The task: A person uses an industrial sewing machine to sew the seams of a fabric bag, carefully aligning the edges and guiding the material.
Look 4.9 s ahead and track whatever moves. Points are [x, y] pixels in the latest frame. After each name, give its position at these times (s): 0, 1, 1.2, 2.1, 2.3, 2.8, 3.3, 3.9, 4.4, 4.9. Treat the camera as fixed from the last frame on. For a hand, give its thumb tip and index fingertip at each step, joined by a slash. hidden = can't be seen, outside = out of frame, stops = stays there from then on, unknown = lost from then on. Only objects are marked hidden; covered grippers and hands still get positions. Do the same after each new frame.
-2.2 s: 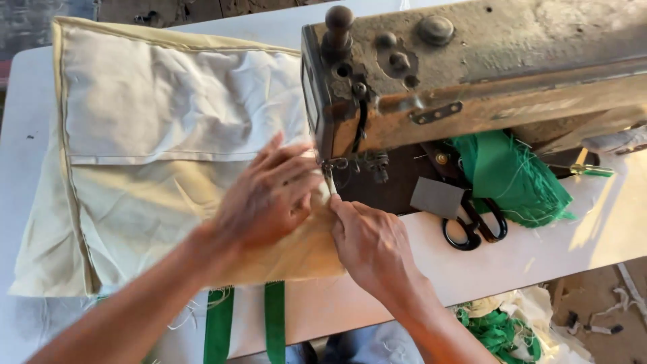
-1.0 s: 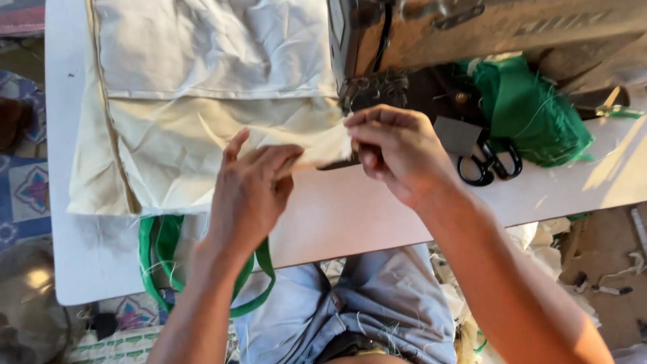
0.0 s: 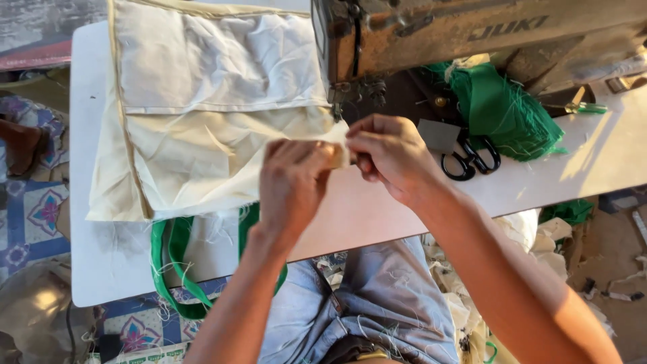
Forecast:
left hand: [335, 160]/[337, 150] [350, 174]/[355, 173] [349, 174]/[354, 176] [350, 178]/[356, 176] [348, 176]/[358, 173] [347, 177]/[351, 180] [350, 179]/[353, 181] [359, 191]/[356, 186] [337, 167]/[351, 138] [332, 155]/[342, 125]
right hand: [348, 142]/[347, 140] [367, 159]/[362, 183] [362, 168]/[359, 187] [363, 172]/[360, 181] [363, 175]/[360, 179] [356, 190]/[357, 183] [363, 182]/[362, 175] [365, 189]/[362, 172] [362, 207]/[360, 176] [363, 210]/[360, 183]

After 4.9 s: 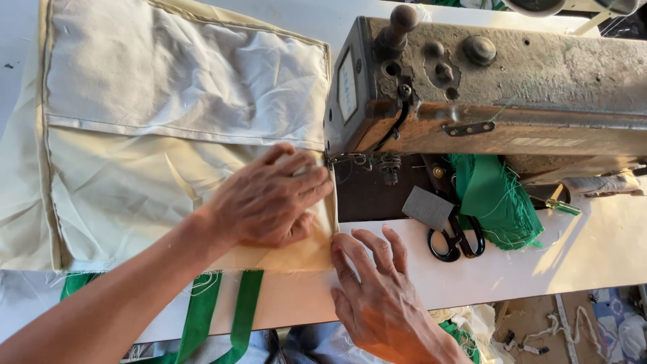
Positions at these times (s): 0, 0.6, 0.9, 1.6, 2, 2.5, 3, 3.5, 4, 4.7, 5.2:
cream fabric bag with green handles: [172, 142] [174, 140] [175, 141] [173, 147] [170, 150] [172, 111] [173, 94] [170, 79] [173, 79] [174, 81] [179, 72]
left hand: [310, 217]/[327, 183] [317, 221]/[327, 187] [305, 245]/[330, 212] [303, 247]/[328, 209] [311, 244]/[331, 205] [310, 211]/[326, 177] [307, 209]/[320, 187] [308, 205]/[321, 180] [308, 229]/[317, 198] [315, 240]/[327, 190] [308, 230]/[333, 184]
right hand: [334, 290]/[336, 255] [338, 286]/[337, 254] [337, 287]/[335, 249] [337, 291]/[332, 252] [343, 290]/[333, 250] [341, 259]/[333, 213] [337, 241]/[330, 191] [339, 220]/[328, 179] [351, 212]/[337, 185] [340, 216]/[328, 186] [334, 223]/[333, 176]

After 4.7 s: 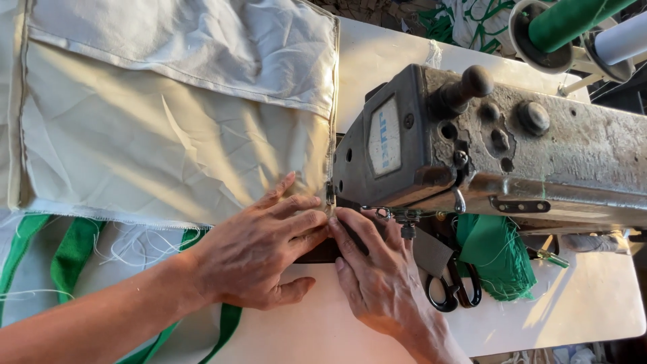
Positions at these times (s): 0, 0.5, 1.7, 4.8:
cream fabric bag with green handles: [172, 91] [178, 81] [168, 75] outside
left hand: [313, 284]/[330, 227] [306, 271]/[337, 221] [311, 247]/[324, 222] [236, 292]/[231, 288]
right hand: [341, 257]/[330, 222] [332, 261]/[334, 210] [536, 270]/[548, 245] [363, 338]/[373, 305]

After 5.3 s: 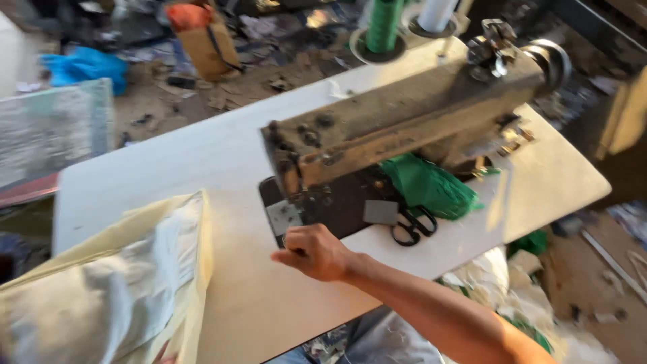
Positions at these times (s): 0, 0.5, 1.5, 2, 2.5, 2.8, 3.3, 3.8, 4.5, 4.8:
cream fabric bag with green handles: [121, 298] outside [210, 345] [212, 342] [196, 361] outside outside outside outside outside
right hand: [275, 257]/[297, 246] outside [182, 276]/[183, 251] [174, 220]/[175, 222] [159, 231]/[157, 236] [120, 270]/[113, 275] [308, 278]/[276, 252] [336, 278]/[338, 288] [307, 330]/[316, 314] [312, 321]/[330, 321]

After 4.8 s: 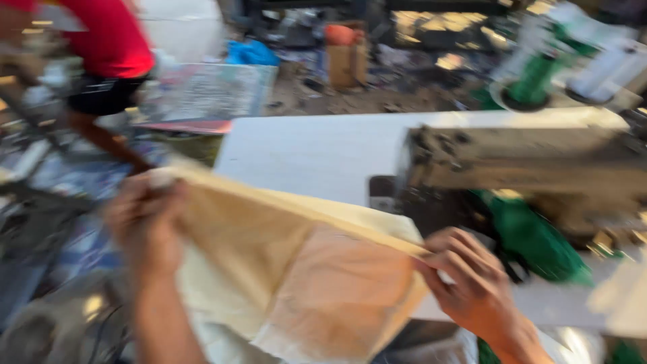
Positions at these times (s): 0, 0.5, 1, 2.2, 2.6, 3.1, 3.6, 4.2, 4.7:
cream fabric bag with green handles: [293, 268] [306, 285] [309, 282] [306, 267] [304, 268] [306, 265] [318, 290] [193, 206] [261, 266]
left hand: [186, 184]/[171, 182] [246, 242]/[251, 249] [248, 251]/[252, 251] [251, 170]/[248, 170] [248, 177]/[248, 176] [250, 178]/[252, 173] [229, 279]/[235, 280] [263, 129]/[269, 133] [356, 201]/[353, 199]
right hand: [415, 259]/[427, 267] [432, 256]/[434, 247] [432, 257]/[425, 256] [414, 262]/[410, 239] [399, 254]/[412, 255] [404, 257]/[417, 257] [437, 271]/[419, 263] [235, 300]/[216, 281] [427, 247]/[427, 243]

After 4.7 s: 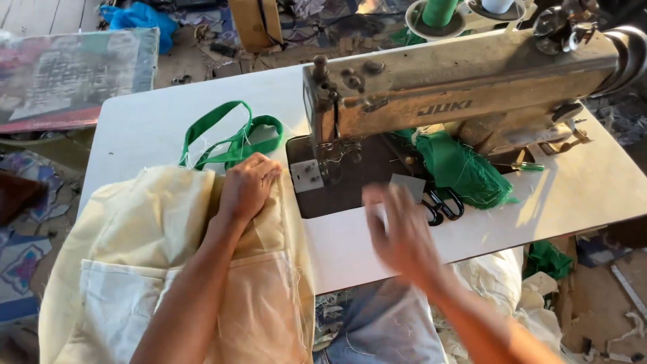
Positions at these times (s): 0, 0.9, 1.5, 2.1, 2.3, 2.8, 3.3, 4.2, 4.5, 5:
cream fabric bag with green handles: [182, 278] [166, 274] [197, 274] [210, 269] [218, 272] [226, 253] [239, 239] [216, 267] [207, 268] [216, 267]
left hand: [283, 172]/[279, 172] [257, 183]/[255, 187] [296, 176]/[296, 180] [303, 173]/[305, 159] [297, 183]/[302, 163] [298, 186]/[302, 182] [308, 183]/[298, 189] [300, 180]/[302, 177] [302, 176]/[307, 171] [306, 167]/[310, 161]
right hand: [367, 207]/[366, 203] [247, 148]/[286, 134] [335, 188]/[336, 188] [305, 206]/[312, 193] [305, 202]/[310, 206] [306, 195]/[311, 202] [312, 178]/[316, 193] [310, 184]/[311, 189] [307, 182]/[305, 193] [313, 191]/[316, 189]

